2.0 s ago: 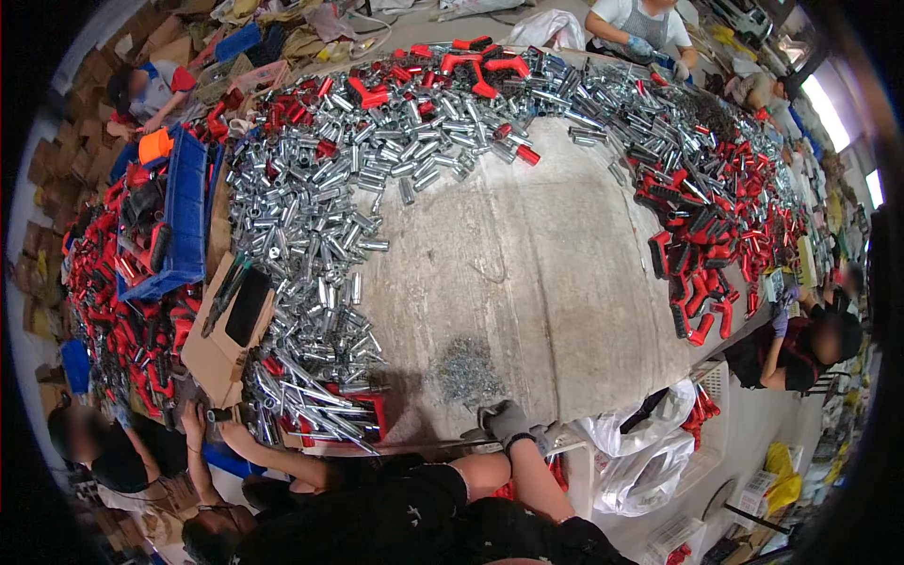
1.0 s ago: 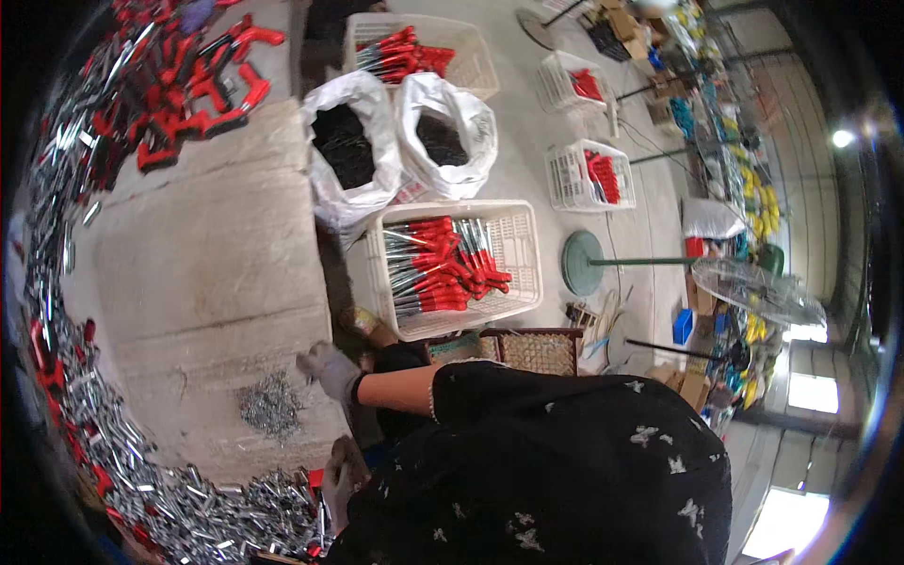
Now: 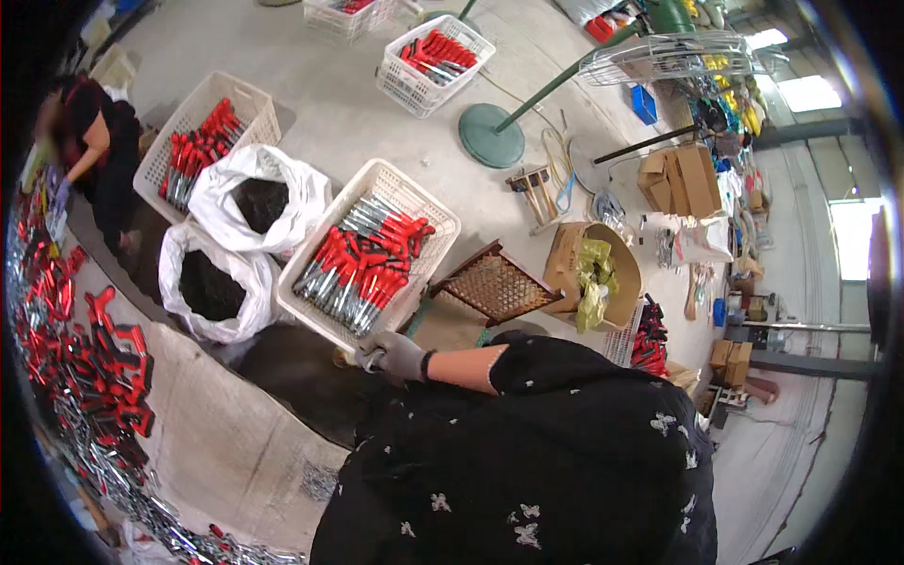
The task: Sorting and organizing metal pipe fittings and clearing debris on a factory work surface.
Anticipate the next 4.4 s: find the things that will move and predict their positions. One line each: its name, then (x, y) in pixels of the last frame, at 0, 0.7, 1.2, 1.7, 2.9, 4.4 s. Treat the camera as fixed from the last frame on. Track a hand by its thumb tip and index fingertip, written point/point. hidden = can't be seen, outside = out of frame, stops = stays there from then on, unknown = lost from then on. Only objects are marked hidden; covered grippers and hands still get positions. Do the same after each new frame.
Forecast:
folded gray cloth: (370, 357) (375, 326) (320, 377) hidden (327, 508) (388, 560)
left hand: (355, 481)/(350, 474) (349, 501)/(343, 498) (365, 507)/(360, 504) (438, 507)/(431, 504) (462, 501)/(460, 500) (450, 535)/(446, 530)
right hand: (376, 358)/(367, 351) (370, 327)/(366, 318) (323, 382)/(318, 373) (208, 329)/(208, 327) (323, 516)/(328, 512) (394, 564)/outside

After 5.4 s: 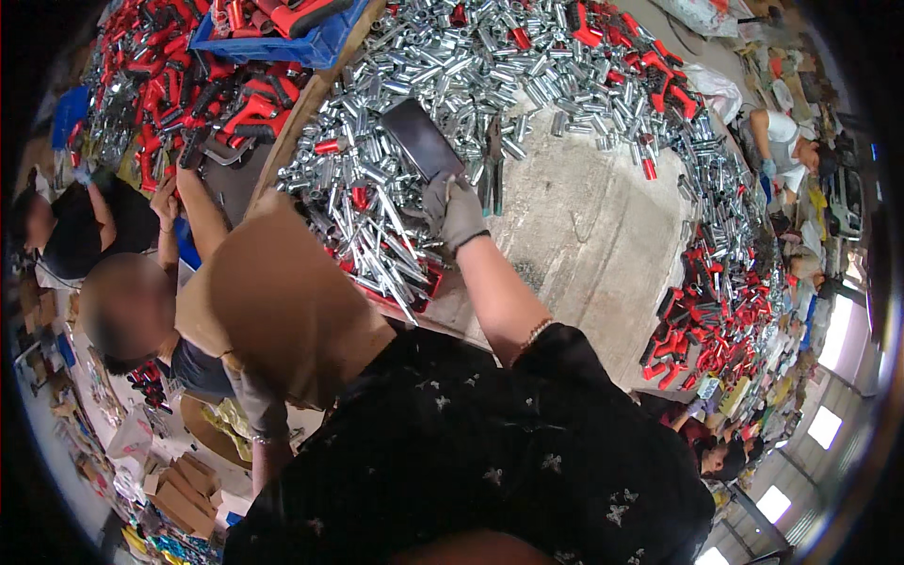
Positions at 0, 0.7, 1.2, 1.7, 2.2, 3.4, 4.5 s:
flat brown cardboard piece: (282, 304) (434, 309) (467, 360) (507, 408) (464, 446) (480, 388) (439, 394)
black smartphone: (421, 140) (386, 150) (386, 150) (386, 150) (386, 150) hidden hidden
folded gray cloth: (436, 202) (499, 330) (611, 329) (612, 354) (550, 432) (565, 285) (534, 267)
left hand: (256, 364)/(239, 343) (387, 326)/(392, 300) (439, 354)/(433, 335) (471, 391)/(449, 356) (432, 442)/(418, 412) (464, 401)/(464, 395) (438, 418)/(435, 409)
right hand: (446, 178)/(439, 176) (498, 316)/(486, 300) (614, 315)/(599, 304) (611, 347)/(591, 339) (542, 441)/(513, 425) (560, 266)/(563, 280) (540, 274)/(528, 262)

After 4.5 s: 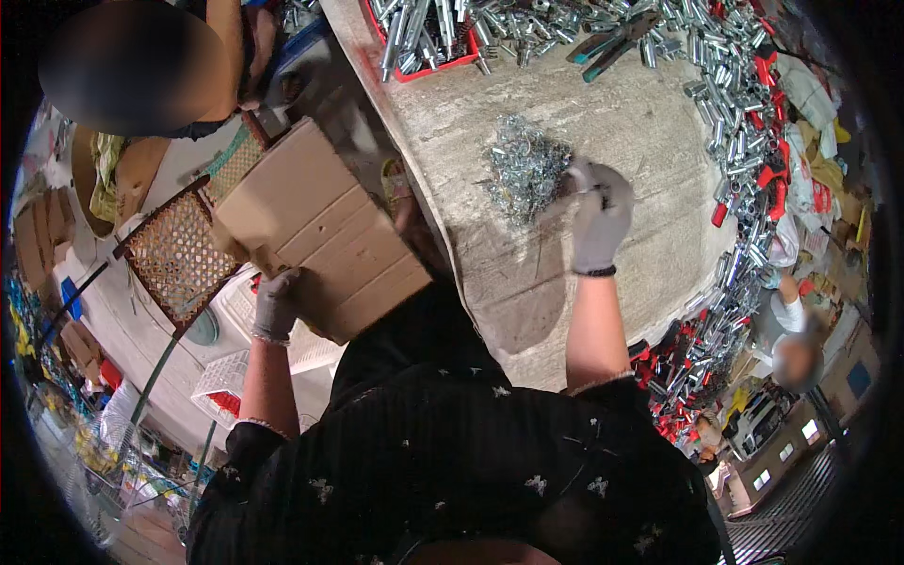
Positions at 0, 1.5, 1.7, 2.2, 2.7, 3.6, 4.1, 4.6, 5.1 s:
flat brown cardboard piece: (322, 233) (313, 235) (335, 230) (346, 225) (353, 229) (408, 215) (401, 202) (421, 194) (406, 189)
folded gray cloth: (581, 177) (418, 195) (418, 194) (434, 261) (602, 151) (591, 163) (592, 146) (537, 137) (431, 172)
pile of metal shavings: (527, 169) (527, 169) (527, 169) (527, 169) (527, 169) (527, 169) (527, 169) (512, 170) (481, 166)
left hand: (294, 276)/(300, 263) (264, 265)/(276, 262) (286, 255)/(297, 243) (298, 228)/(308, 221) (305, 237)/(316, 232) (366, 240)/(370, 229) (369, 216)/(372, 206) (390, 205)/(386, 196) (386, 202)/(384, 194)
right hand: (580, 191)/(577, 165) (420, 218)/(426, 175) (414, 217)/(419, 179) (428, 277)/(422, 270) (606, 162)/(614, 149) (595, 181)/(601, 165) (590, 164)/(602, 143) (545, 161)/(548, 135) (461, 198)/(450, 173)

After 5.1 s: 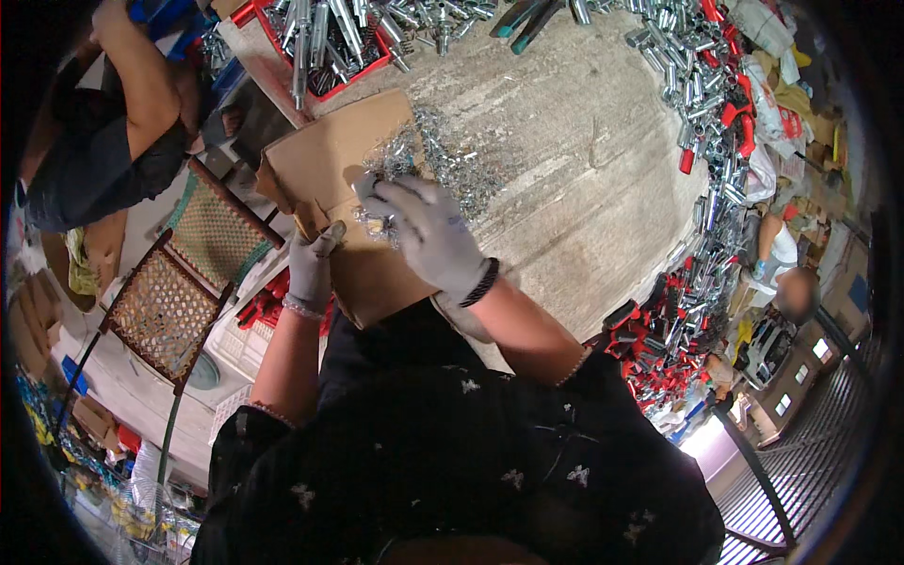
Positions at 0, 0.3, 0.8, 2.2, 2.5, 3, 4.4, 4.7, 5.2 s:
flat brown cardboard piece: (353, 205) (361, 212) (356, 224) (355, 221) (353, 222) (353, 227) (567, 228) stops
folded gray cloth: (367, 188) (403, 84) (528, 140) (388, 178) (363, 197) (442, 185) (609, 248) (614, 200) (585, 215)
pile of metal shavings: (417, 169) (395, 187) (388, 202) (371, 214) (364, 223) (372, 213) (559, 223) (562, 224) (543, 227)
left hand: (336, 223)/(333, 214) (330, 232)/(328, 225) (326, 247)/(324, 242) (320, 242)/(322, 233) (320, 242)/(324, 234) (313, 246)/(315, 236) (522, 244)/(503, 222) (509, 272)/(499, 244) (503, 263)/(496, 236)
right hand: (403, 207)/(387, 183) (443, 90)/(414, 71) (544, 167)/(537, 140) (403, 208)/(393, 177) (399, 225)/(377, 196) (456, 212)/(445, 186) (607, 267)/(607, 249) (617, 219)/(623, 203) (584, 246)/(590, 219)

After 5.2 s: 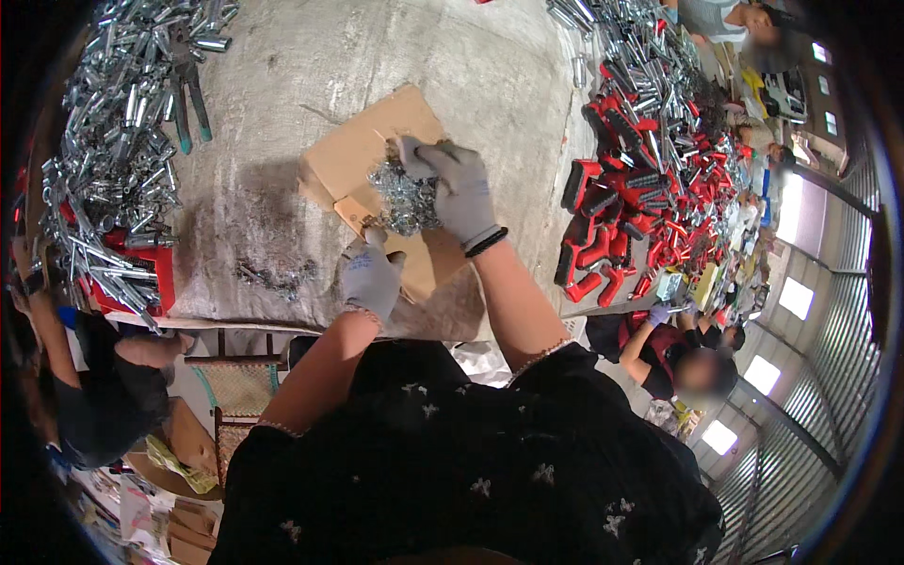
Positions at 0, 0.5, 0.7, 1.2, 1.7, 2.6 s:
folded gray cloth: (415, 155) (446, 156) (419, 176) (473, 173) (411, 189) (236, 108)
left hand: (401, 255)/(376, 239) (400, 253)/(375, 239) (400, 252)/(374, 237) (410, 258)/(392, 237) (387, 263)/(377, 259) (267, 312)/(256, 306)
right hand: (445, 180)/(423, 153) (458, 180)/(449, 156) (437, 206)/(423, 180) (494, 197)/(483, 176) (438, 219)/(421, 196) (256, 125)/(236, 107)

